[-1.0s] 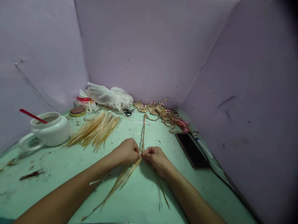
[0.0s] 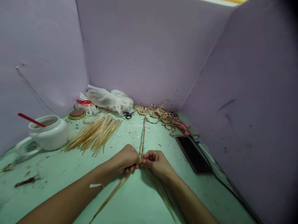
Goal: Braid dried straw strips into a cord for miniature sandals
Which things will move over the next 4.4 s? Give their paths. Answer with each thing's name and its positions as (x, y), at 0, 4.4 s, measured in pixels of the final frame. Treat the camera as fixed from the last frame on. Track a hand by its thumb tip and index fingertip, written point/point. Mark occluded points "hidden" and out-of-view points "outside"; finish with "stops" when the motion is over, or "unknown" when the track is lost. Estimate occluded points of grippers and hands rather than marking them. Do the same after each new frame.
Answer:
braided straw cord: (142, 154) (141, 117)
left hand: (141, 163)/(140, 167) (139, 125)/(138, 126)

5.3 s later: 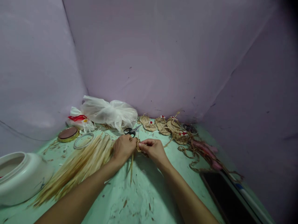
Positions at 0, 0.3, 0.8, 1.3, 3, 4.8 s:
braided straw cord: (138, 146) (139, 148) (152, 140) (152, 136) (154, 136) (154, 139)
left hand: (134, 139)/(132, 144) (134, 141)/(132, 144) (146, 148)/(145, 150) (148, 142)/(147, 141) (149, 144)/(147, 142) (153, 151)/(152, 152)
right hand: (138, 144)/(141, 147) (139, 149)/(143, 153) (155, 139)/(154, 142) (155, 134)/(154, 135) (202, 126)/(202, 129) (153, 146)/(154, 146)

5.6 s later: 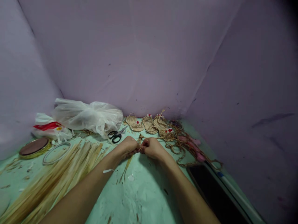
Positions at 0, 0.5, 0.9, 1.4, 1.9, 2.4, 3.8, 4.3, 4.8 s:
left hand: (141, 148)/(138, 150) (138, 149)/(137, 150) (138, 149)/(136, 148) (137, 150)/(136, 153) (137, 143)/(137, 145) (140, 151)/(139, 150) (139, 155)/(138, 156) (138, 148)/(139, 151) (139, 153)/(137, 154)
right hand: (143, 149)/(142, 150) (138, 154)/(138, 155) (141, 146)/(140, 147) (141, 149)/(142, 150) (142, 146)/(144, 148) (144, 150)/(143, 151) (142, 150)/(140, 151) (141, 151)/(140, 151) (144, 153)/(141, 153)

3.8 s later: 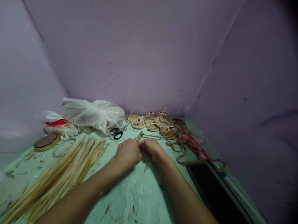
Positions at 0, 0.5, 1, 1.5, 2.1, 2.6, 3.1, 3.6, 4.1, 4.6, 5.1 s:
left hand: (138, 151)/(137, 153) (137, 145)/(138, 148) (138, 149)/(137, 150) (138, 150)/(136, 151) (137, 150)/(134, 151) (138, 157)/(138, 157) (139, 149)/(138, 152) (138, 151)/(137, 152) stops
right hand: (141, 147)/(139, 148) (139, 148)/(139, 148) (143, 149)/(140, 150) (142, 155)/(140, 156) (138, 149)/(139, 150) (139, 151)/(140, 151) (140, 151)/(139, 151) (150, 152)/(149, 154) (140, 148)/(142, 152) (140, 142)/(142, 149) (137, 156)/(138, 157)

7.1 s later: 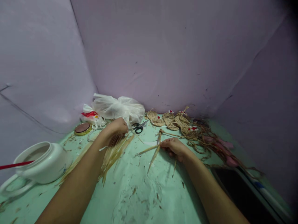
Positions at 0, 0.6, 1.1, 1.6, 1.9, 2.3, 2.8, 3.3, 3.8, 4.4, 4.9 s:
single dried straw strip: hidden hidden hidden (136, 161) (137, 161) (137, 161) (133, 169) (148, 180) (152, 181) (196, 177) (191, 175)

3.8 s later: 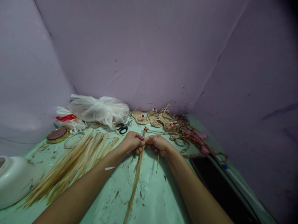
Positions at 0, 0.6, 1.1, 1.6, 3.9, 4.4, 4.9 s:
single dried straw strip: (136, 180) (175, 169) (172, 168) (162, 172) (160, 172) hidden hidden
left hand: (144, 144)/(145, 141) (145, 144)/(142, 143) (144, 144)/(141, 144) (144, 145)/(143, 146) (141, 144)/(142, 146) (142, 145)/(139, 147) (141, 147)/(139, 149)
right hand: (146, 143)/(146, 144) (146, 144)/(146, 144) (146, 144)/(146, 144) (148, 145)/(147, 147) (141, 143)/(143, 145) (145, 144)/(144, 146) (143, 151)/(143, 150)

